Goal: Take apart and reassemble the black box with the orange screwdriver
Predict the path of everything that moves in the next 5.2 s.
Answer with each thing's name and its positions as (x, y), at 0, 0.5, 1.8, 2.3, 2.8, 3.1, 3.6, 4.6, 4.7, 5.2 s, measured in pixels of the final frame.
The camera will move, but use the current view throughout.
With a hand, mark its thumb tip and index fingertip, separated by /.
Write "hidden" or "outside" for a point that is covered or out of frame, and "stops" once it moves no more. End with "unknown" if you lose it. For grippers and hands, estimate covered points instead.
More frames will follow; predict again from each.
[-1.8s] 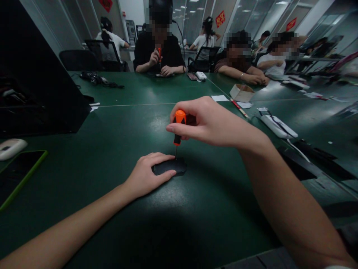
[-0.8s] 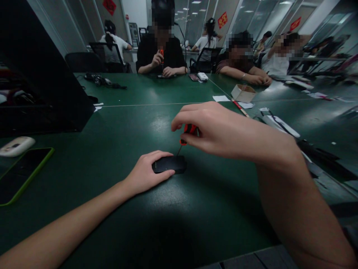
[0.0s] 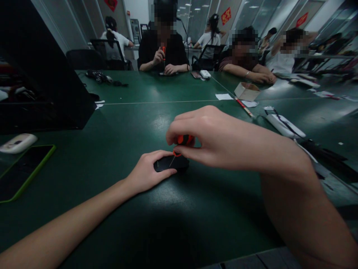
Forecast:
orange and black screwdriver: (181, 146) (179, 150) (205, 159) (213, 152) (209, 150) (211, 153) (199, 160) (194, 156) (195, 154) (183, 154)
right hand: (179, 147)/(178, 152) (179, 152)/(174, 155) (210, 158)/(206, 168) (214, 151)/(210, 155) (206, 155)/(205, 161) (200, 151)/(214, 159) (196, 153)/(208, 161) (192, 151)/(202, 161) (193, 149)/(203, 158) (182, 151)/(190, 156)

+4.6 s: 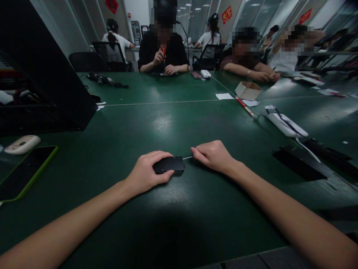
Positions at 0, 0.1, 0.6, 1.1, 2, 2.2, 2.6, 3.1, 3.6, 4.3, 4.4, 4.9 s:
orange and black screwdriver: (193, 156) (194, 154) (182, 154) (178, 155) (177, 157) (185, 157) (184, 157) (187, 156) (184, 157) (186, 153) (188, 171) (188, 171)
left hand: (172, 171)/(174, 159) (172, 171)/(174, 159) (173, 172)/(175, 159) (164, 172)/(165, 158) stops
right hand: (190, 151)/(201, 161) (191, 149)/(202, 158) (181, 151)/(189, 156) (179, 155)/(184, 155) (179, 156)/(176, 159) (182, 156)/(182, 160) (180, 155)/(182, 160) (183, 153)/(185, 160) (182, 154)/(184, 160) (185, 163)/(181, 150) (182, 173)/(175, 157) (179, 176)/(172, 163)

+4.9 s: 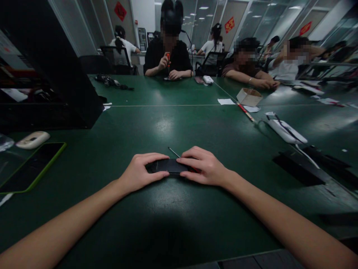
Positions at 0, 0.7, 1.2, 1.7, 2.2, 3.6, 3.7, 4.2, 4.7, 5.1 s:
black box with green circuit board: (171, 170) (169, 168) (169, 168) (169, 169) (170, 169) (170, 170) (170, 170) (169, 171) (196, 142) (263, 132)
flat black box lid: (171, 166) (170, 158) (170, 155) (169, 157) (170, 157) (170, 158) (170, 158) (164, 148) (158, 142) (166, 153)
left hand: (168, 173)/(170, 159) (162, 160)/(166, 159) (161, 157)/(165, 154) (167, 177)/(167, 142) (168, 175)/(168, 146) (168, 177)/(170, 150) (168, 177)/(170, 150) (154, 148)/(158, 147) (150, 143)/(154, 144) (156, 150)/(160, 152)
right hand: (182, 175)/(176, 163) (186, 159)/(182, 162) (182, 156)/(179, 157) (183, 158)/(180, 157) (183, 158)/(180, 158) (184, 160)/(179, 160) (184, 160)/(179, 160) (178, 176)/(177, 142) (200, 151)/(196, 130) (260, 134)/(265, 134)

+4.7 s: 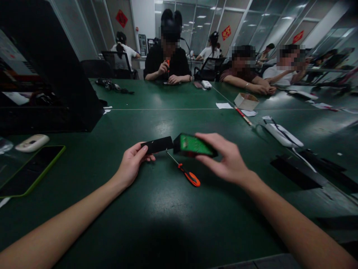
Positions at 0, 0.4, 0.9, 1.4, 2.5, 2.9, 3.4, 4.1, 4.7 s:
orange and black screwdriver: (183, 170) (183, 170) (183, 170) (183, 170) (183, 170) (183, 170) (183, 170) (158, 186) (166, 192)
black box with green circuit board: (195, 146) (260, 135) (265, 141) stops
flat black box lid: (157, 146) (166, 156) (170, 166) (179, 162) (269, 134) (267, 135) (262, 134) (262, 135) (270, 138)
left hand: (150, 146)/(153, 147) (156, 153)/(159, 156) (162, 162)/(161, 160) (164, 169)/(167, 161) (163, 167)/(166, 168) (163, 168)/(166, 169) (163, 168)/(166, 169) (154, 169)/(165, 170) (161, 186)/(171, 187)
right hand: (199, 154)/(195, 134) (257, 137)/(262, 137) (208, 139)/(206, 138) (185, 163)/(184, 159) (264, 136)/(267, 134) (264, 135)/(267, 134) (257, 138)/(260, 130) (263, 135)/(266, 130) (294, 173)/(303, 176)

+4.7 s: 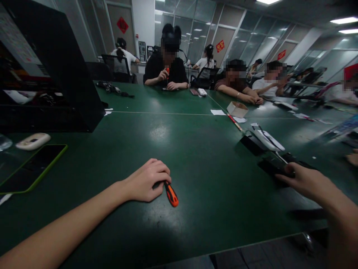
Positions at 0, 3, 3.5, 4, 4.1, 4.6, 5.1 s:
orange and black screwdriver: (168, 187) (170, 160) (170, 160) (170, 160) (170, 160) (195, 141) (191, 148)
black plastic box: (278, 172) (170, 176) stops
left hand: (162, 184)/(171, 185) (166, 176)/(174, 155) (166, 176)/(174, 156) (166, 176)/(173, 153) (165, 175)/(173, 153) (168, 180)/(171, 153) (170, 183)/(175, 168)

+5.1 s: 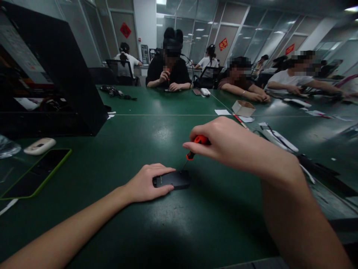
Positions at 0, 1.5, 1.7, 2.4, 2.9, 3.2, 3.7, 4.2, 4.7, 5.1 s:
orange and black screwdriver: (192, 152) (188, 158) (189, 157) (188, 151) (190, 151) (189, 153) (188, 150) (187, 157) (190, 153) (195, 166)
right hand: (184, 146)/(193, 148) (186, 158)/(173, 151) (188, 157)/(177, 154) (184, 155)/(173, 144) (189, 150)/(177, 145) (185, 152)/(175, 148) (186, 151)/(175, 146) (184, 156)/(175, 153) (189, 153)/(176, 143) (192, 162)/(182, 160)

